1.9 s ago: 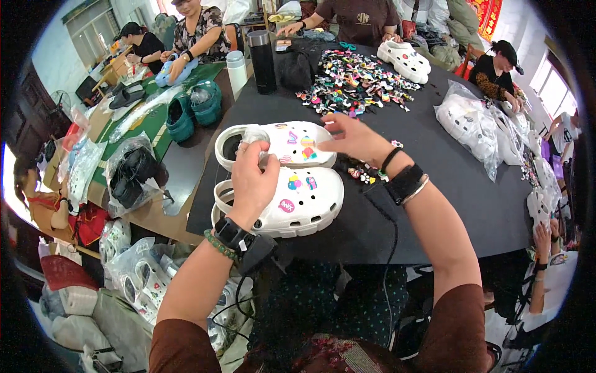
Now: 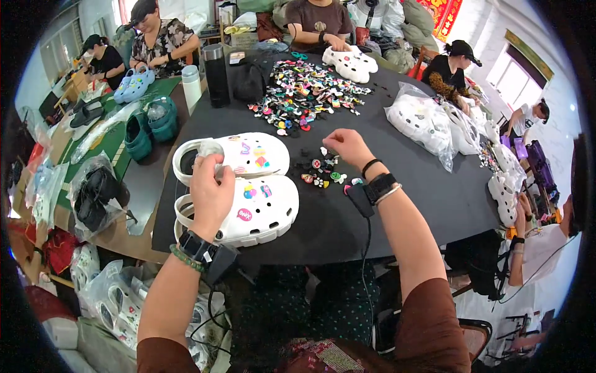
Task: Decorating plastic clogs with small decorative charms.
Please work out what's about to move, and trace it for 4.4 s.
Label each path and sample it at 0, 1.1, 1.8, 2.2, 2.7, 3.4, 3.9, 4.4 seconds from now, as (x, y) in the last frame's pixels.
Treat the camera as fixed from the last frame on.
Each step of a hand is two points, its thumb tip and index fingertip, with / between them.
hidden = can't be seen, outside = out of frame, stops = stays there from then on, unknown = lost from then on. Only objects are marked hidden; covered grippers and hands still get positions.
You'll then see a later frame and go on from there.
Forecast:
white clog with purple and pastel charms: (235, 156) (235, 157) (244, 154) (233, 147) (222, 150) (231, 154) (229, 160) (235, 156)
white clog with pink and balloon charms: (247, 210) (244, 214) (245, 211) (228, 208) (231, 211) (242, 216) (255, 211) (247, 208)
small pink charm: (324, 150) (269, 197) hidden hidden hidden hidden hidden hidden
left hand: (227, 169)/(221, 160) (230, 167)/(224, 158) (223, 169)/(220, 156) (207, 159)/(203, 150) (203, 168)/(200, 156) (231, 171)/(224, 160) (238, 167)/(231, 158) (223, 160)/(221, 154)
right hand: (326, 143)/(328, 145) (277, 205)/(273, 197) (272, 203)/(271, 201) (258, 198)/(258, 194) (254, 205)/(247, 148) (273, 203)/(261, 169) (289, 201)/(292, 174) (313, 210)/(316, 199)

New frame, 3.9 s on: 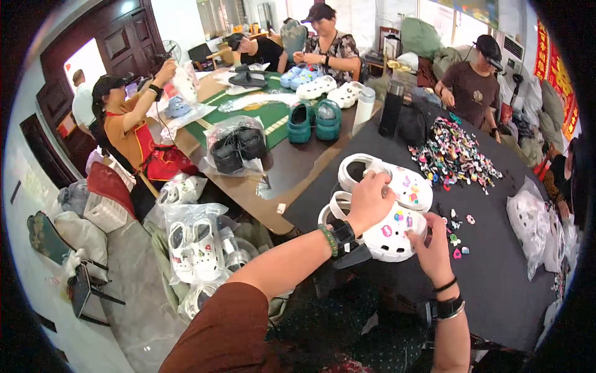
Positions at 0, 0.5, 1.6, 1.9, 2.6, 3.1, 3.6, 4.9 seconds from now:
white clog with purple and pastel charms: (391, 182) (393, 181) (377, 175) (378, 177) (317, 141) (292, 81) (272, 124) (272, 124)
white clog with pink and balloon charms: (384, 231) (377, 227) (356, 217) (358, 220) (329, 186) (316, 94) (325, 99) (325, 99)
left hand: (388, 191)/(386, 181) (379, 180)/(378, 174) (323, 201)/(331, 183) (329, 204)/(333, 189) (300, 182)/(293, 172) (296, 89)/(285, 86) (315, 127)/(301, 111) (203, 253)/(191, 248)
right hand: (412, 237)/(424, 217) (421, 256)/(428, 247) (413, 249)/(421, 243) (415, 251)/(424, 244) (422, 259)/(428, 251) (426, 264)/(431, 254) (431, 264)/(434, 253) (430, 257)/(433, 249)

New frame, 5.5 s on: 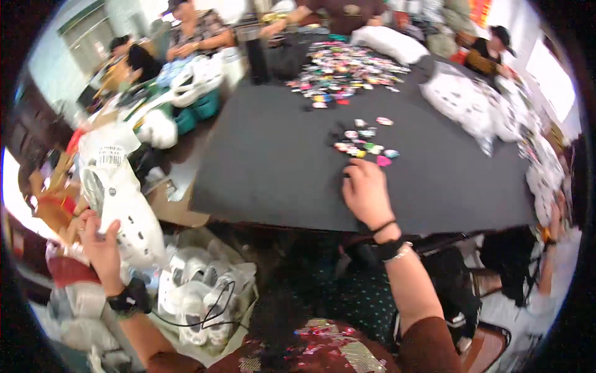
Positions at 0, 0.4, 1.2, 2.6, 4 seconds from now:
white clog with red and basketball charms: (116, 191) (277, 149) (250, 146) (264, 163) (320, 167)
white clog with green avocado charm: (126, 228) (250, 183) (273, 184) (269, 217) (317, 237)
clear plastic bag with barcode: (116, 196) (290, 170) (274, 168) (266, 193) (168, 204)
left hand: (114, 225)/(101, 222) (240, 201)/(232, 187) (262, 218)/(267, 194) (204, 213)/(226, 210) (118, 245)/(125, 229)
right hand: (349, 181)/(349, 171) (348, 184)/(350, 175) (358, 174)/(359, 168) (308, 175)/(312, 169) (387, 196)/(383, 186)

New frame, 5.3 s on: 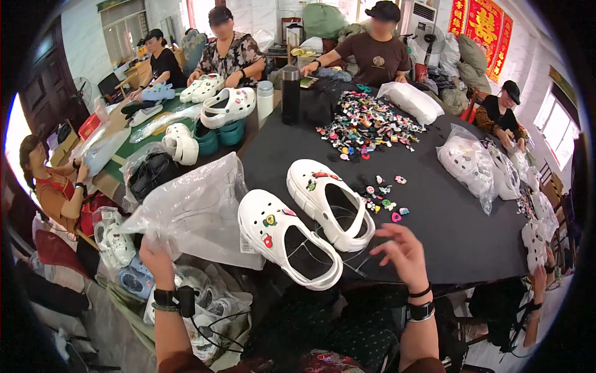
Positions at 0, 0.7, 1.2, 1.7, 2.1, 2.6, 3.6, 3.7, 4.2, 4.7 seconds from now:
white clog with red and basketball charms: (329, 202) (329, 202) (308, 221) (350, 199) (349, 199) (349, 199) (312, 203) (296, 206) (294, 204) (306, 205)
white clog with green avocado charm: (284, 238) (274, 279) (258, 295) (289, 196) (291, 209) (282, 210) (263, 195) (272, 173) (291, 162) (283, 169)
clear plastic bag with barcode: (191, 213) (186, 148) (170, 178) (145, 179) (111, 145) (143, 137) stops
left hand: (159, 240)/(153, 230) (138, 190)/(132, 174) (131, 206)/(123, 194) (116, 197)/(110, 187) (107, 158)/(104, 151) (169, 162)/(168, 159) (279, 204)/(273, 191) (272, 199)/(265, 186) (270, 182)/(269, 172) (286, 186)/(284, 169)
right hand: (385, 243)/(384, 227) (293, 315)/(276, 294) (291, 322)/(281, 305) (319, 263)/(332, 241) (312, 267)/(324, 242) (301, 271)/(302, 240) (313, 263)/(328, 239) (281, 282)/(297, 247) (270, 277)/(266, 260) (383, 202)/(382, 202)

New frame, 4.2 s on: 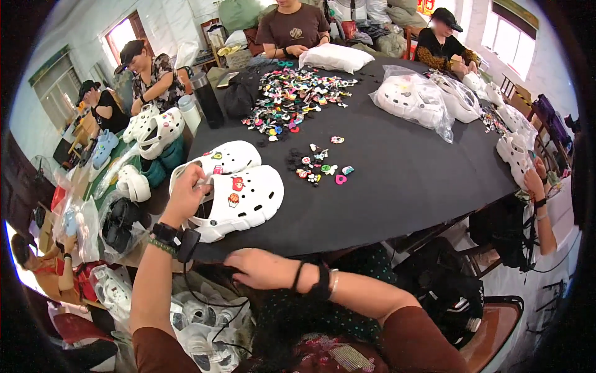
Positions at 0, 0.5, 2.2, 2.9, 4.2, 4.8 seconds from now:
white clog with red and basketball charms: (237, 200) (236, 199) (232, 214) (230, 223) (237, 202) (237, 206)
white clog with green avocado charm: (219, 163) (211, 173) (211, 173) (211, 173) (216, 167) (221, 163)
round red and white charm: hidden (318, 168) (258, 196) hidden (235, 175) (240, 178)
left hand: (207, 188)/(202, 180) (209, 190)/(202, 175) (253, 220)/(257, 210) (268, 238)/(264, 218) (217, 171)/(191, 167) (221, 176)/(212, 175)
right hand: (236, 277)/(227, 262) (321, 167)/(322, 168) (262, 194)/(261, 188) (273, 208)/(259, 185) (298, 217)/(303, 198) (297, 216)/(302, 198)

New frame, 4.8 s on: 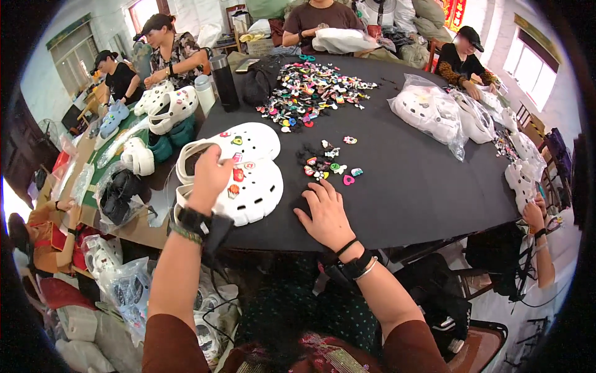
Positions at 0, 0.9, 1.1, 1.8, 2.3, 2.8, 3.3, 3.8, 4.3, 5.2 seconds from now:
white clog with green avocado charm: (233, 147) (223, 152) (222, 152) (222, 153) (215, 156) stops
small orange charm: hidden hidden (309, 156) (289, 148) (254, 154) (258, 155) (261, 157) (263, 158) (259, 157) (257, 152)
left hand: (231, 160)/(222, 158) (238, 163)/(227, 167) (238, 164)/(229, 165) (239, 162)/(228, 165) (237, 163)/(228, 167) (248, 161)/(238, 164) (248, 163)/(240, 160) (243, 161)/(231, 174) (238, 159)/(229, 173) (240, 155)/(226, 176)
right hand: (302, 211)/(309, 195) (304, 159)/(310, 147) (307, 159)/(313, 150) (291, 144)/(288, 141) (258, 154)/(260, 151) (277, 151)/(260, 122) (269, 153)/(260, 122) (262, 161)/(254, 128) (260, 158)/(259, 123) (261, 153)/(262, 148)

